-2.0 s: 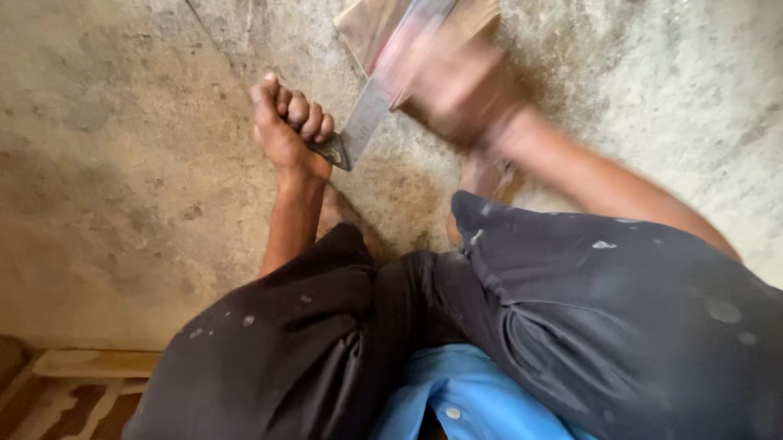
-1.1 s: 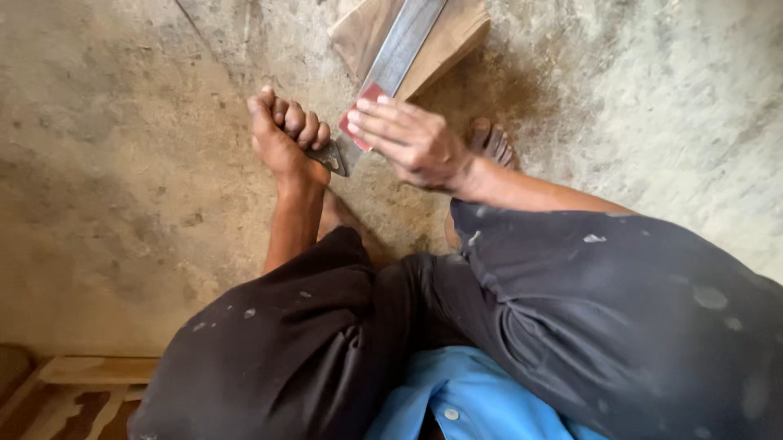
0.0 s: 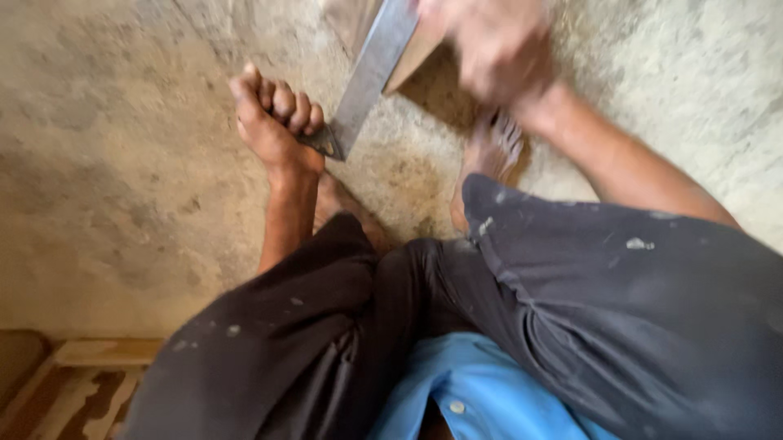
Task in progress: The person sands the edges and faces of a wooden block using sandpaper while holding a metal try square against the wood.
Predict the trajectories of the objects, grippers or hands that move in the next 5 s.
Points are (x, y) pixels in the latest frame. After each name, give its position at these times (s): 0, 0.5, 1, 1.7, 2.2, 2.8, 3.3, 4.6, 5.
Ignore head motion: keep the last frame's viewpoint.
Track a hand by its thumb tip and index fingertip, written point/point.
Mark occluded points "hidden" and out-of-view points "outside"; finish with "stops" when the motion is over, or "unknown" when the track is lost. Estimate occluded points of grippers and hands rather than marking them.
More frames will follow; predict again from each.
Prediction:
metal try square with black handle: (363, 88) (356, 88) (367, 90) (389, 78) (374, 90) (391, 120) (387, 121) (388, 116) (383, 129)
red folded sandpaper: (418, 6) (363, 92) hidden hidden (548, 16) (449, 49) (412, 78) (415, 44) (404, 110)
left hand: (234, 64)/(260, 106) (238, 59)/(265, 98) (244, 57)/(269, 93) (277, 47)/(286, 81) (258, 50)/(271, 87) (273, 130)/(292, 166) (270, 137)/(290, 170) (270, 143)/(291, 177) (272, 132)/(291, 164)
right hand: (429, 30)/(418, 27) (402, 78)/(390, 75) (383, 111)/(366, 96) (477, 57)/(457, 19) outside (459, 60)/(454, 56) (434, 43)/(413, 29) (436, 56)/(415, 47) (436, 56)/(409, 52)

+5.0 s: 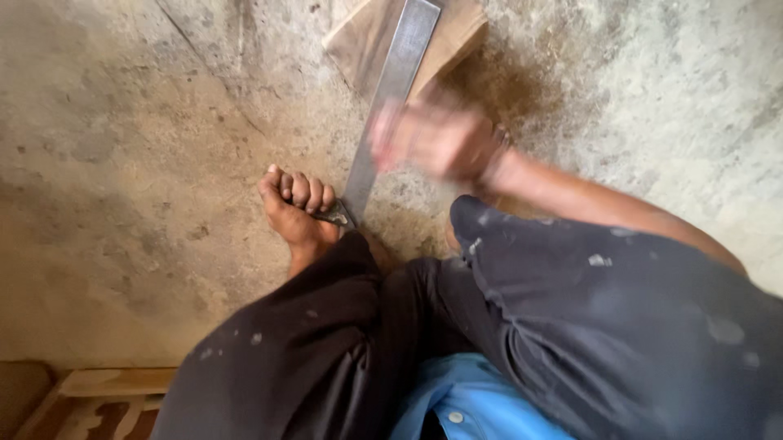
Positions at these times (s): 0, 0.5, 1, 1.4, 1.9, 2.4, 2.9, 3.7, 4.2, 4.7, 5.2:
metal try square with black handle: (367, 153) (361, 109) (336, 95) (333, 92) (331, 92) (329, 91) (328, 83) (331, 89) (331, 93) (333, 91) (331, 83)
red folded sandpaper: (380, 137) outside outside (463, 14) (478, 5) (480, 8) (480, 12) (481, 7) (474, 6) (477, 10) (474, 5)
left hand: (265, 159)/(283, 187) (245, 98)/(255, 137) (215, 47)/(220, 89) (216, 44)/(217, 87) (209, 39)/(208, 87) (201, 42)/(205, 91) (198, 39)/(204, 91) (201, 46)/(201, 94) (202, 46)/(205, 94) (198, 42)/(202, 88) (202, 38)/(206, 83)
right hand: (406, 90)/(383, 87) outside (489, 16)/(465, 0) (448, 50)/outside (477, 32)/(451, 5) (478, 29)/(458, 5) (484, 36)/(456, 12) (480, 32)/(457, 2) (468, 35)/(448, 4) (466, 45)/(451, 10) (455, 30)/outside

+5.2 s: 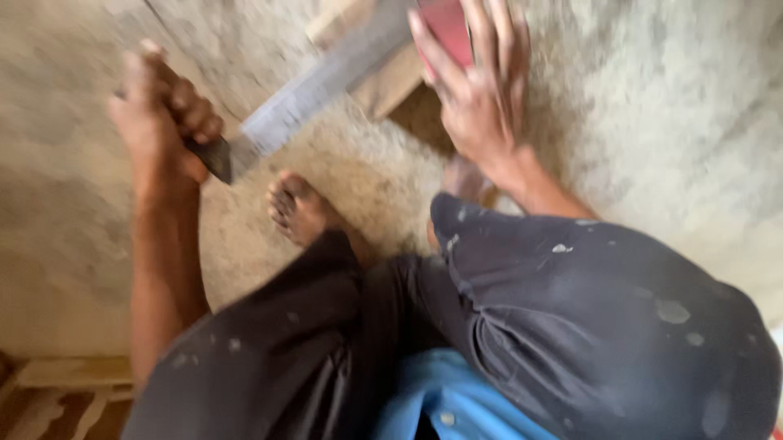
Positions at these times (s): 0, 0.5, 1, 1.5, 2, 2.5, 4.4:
metal try square with black handle: (297, 100) (297, 104) (291, 102) (298, 115) (275, 120) (219, 78) (200, 42)
red folded sandpaper: (445, 32) (440, 32) (430, 23) (441, 50) (463, 39) (471, 82) outside
wooden block: (382, 51) (382, 51) (382, 51) (382, 51) (382, 51) (382, 51) outside
left hand: (154, 48)/(158, 96) (153, 53)/(159, 99) (158, 49)/(155, 98) (163, 61)/(160, 107) (75, 112)/(121, 161) (119, 149)/(124, 116) (17, 141)/(106, 149)
right hand: (426, 54)/(413, 19) (422, 54)/(409, 16) (412, 45)/(407, 9) (427, 85)/(412, 50) (479, 82)/(470, 46) (485, 75)/(475, 72) outside

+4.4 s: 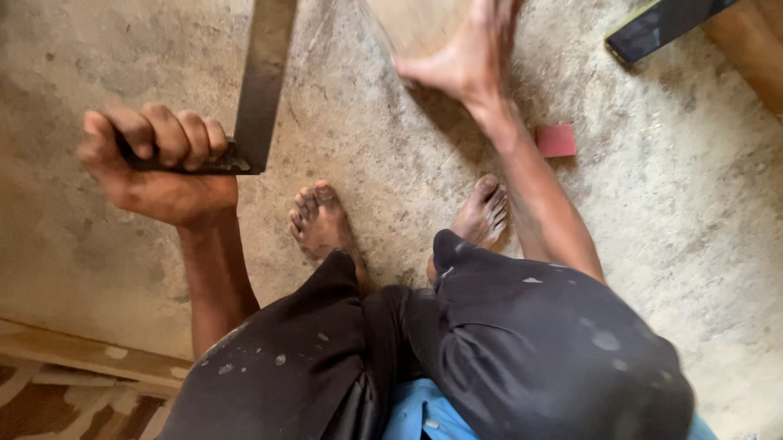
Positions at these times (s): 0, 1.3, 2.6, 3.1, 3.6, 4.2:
metal try square with black handle: (259, 98) (337, 143) (318, 172) stops
red folded sandpaper: (555, 141) (501, 190) (416, 128) (395, 125) (404, 130) (401, 120)
wooden block: (422, 27) (379, 126) stops
left hand: (84, 137)/(151, 158) (198, 116)/(236, 129) (199, 138)/(215, 162) (188, 137)/(204, 166) (185, 142)/(208, 172) (182, 143)/(206, 168)
right hand: (402, 61)/outside (482, 194)/(510, 177) (423, 123)/(418, 112) (412, 124)/(404, 108) (408, 132)/(415, 110) (418, 115)/(416, 102)

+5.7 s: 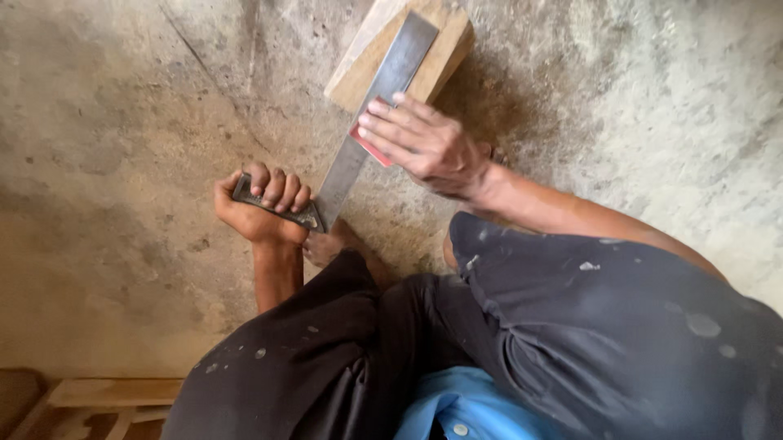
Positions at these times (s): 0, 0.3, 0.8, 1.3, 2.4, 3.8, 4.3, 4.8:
metal try square with black handle: (350, 156) (348, 162) (358, 146) (355, 147) (345, 144) (341, 141) (342, 138) (338, 145)
red folded sandpaper: (373, 137) (371, 141) (382, 82) (406, 29) (414, 68) (390, 91) (409, 65) (395, 76)
left hand: (234, 171)/(254, 194) (234, 176)/(255, 198) (236, 173)/(260, 195) (227, 178)/(253, 201) (217, 162)/(236, 184) (210, 156)/(233, 182) (214, 158)/(236, 182) (212, 163)/(231, 188)
right hand: (398, 100)/(377, 87) (402, 93)/(381, 79) (403, 96)/(379, 81) (409, 98)/(385, 80) (437, 75)/(412, 54) (410, 88)/(393, 87) (430, 81)/(407, 82) (411, 87)/(390, 84)

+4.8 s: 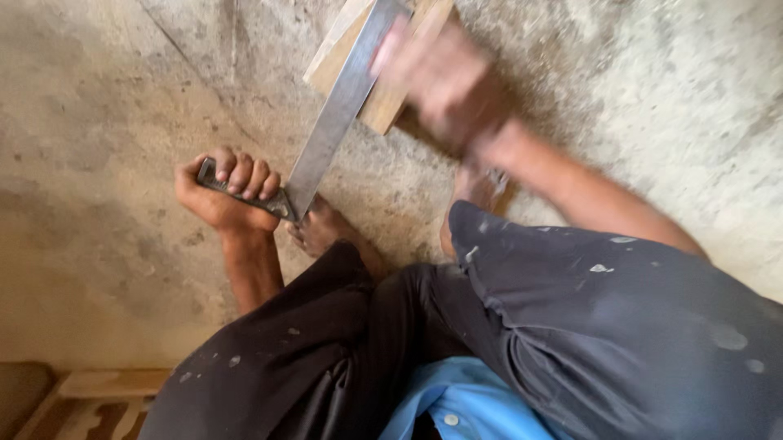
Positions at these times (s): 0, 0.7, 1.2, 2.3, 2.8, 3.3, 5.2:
metal try square with black handle: (328, 132) (343, 147) (349, 146) (343, 150) (344, 144) (350, 118) (529, 13)
red folded sandpaper: (382, 56) (396, 38) (385, 32) (357, 109) (365, 102) hidden hidden
left hand: (198, 155)/(219, 180) (224, 181)/(246, 203) (222, 188)/(246, 208) (218, 182)/(245, 205) (221, 178)/(247, 199) (234, 155)/(261, 180) (511, 214)/(465, 194)
right hand: (399, 68)/(377, 65) (410, 71)/(391, 69) (408, 52)/(389, 45) (370, 119)/(357, 113) (382, 100)/(369, 95) outside/(511, 22) (500, 126)/(489, 155)

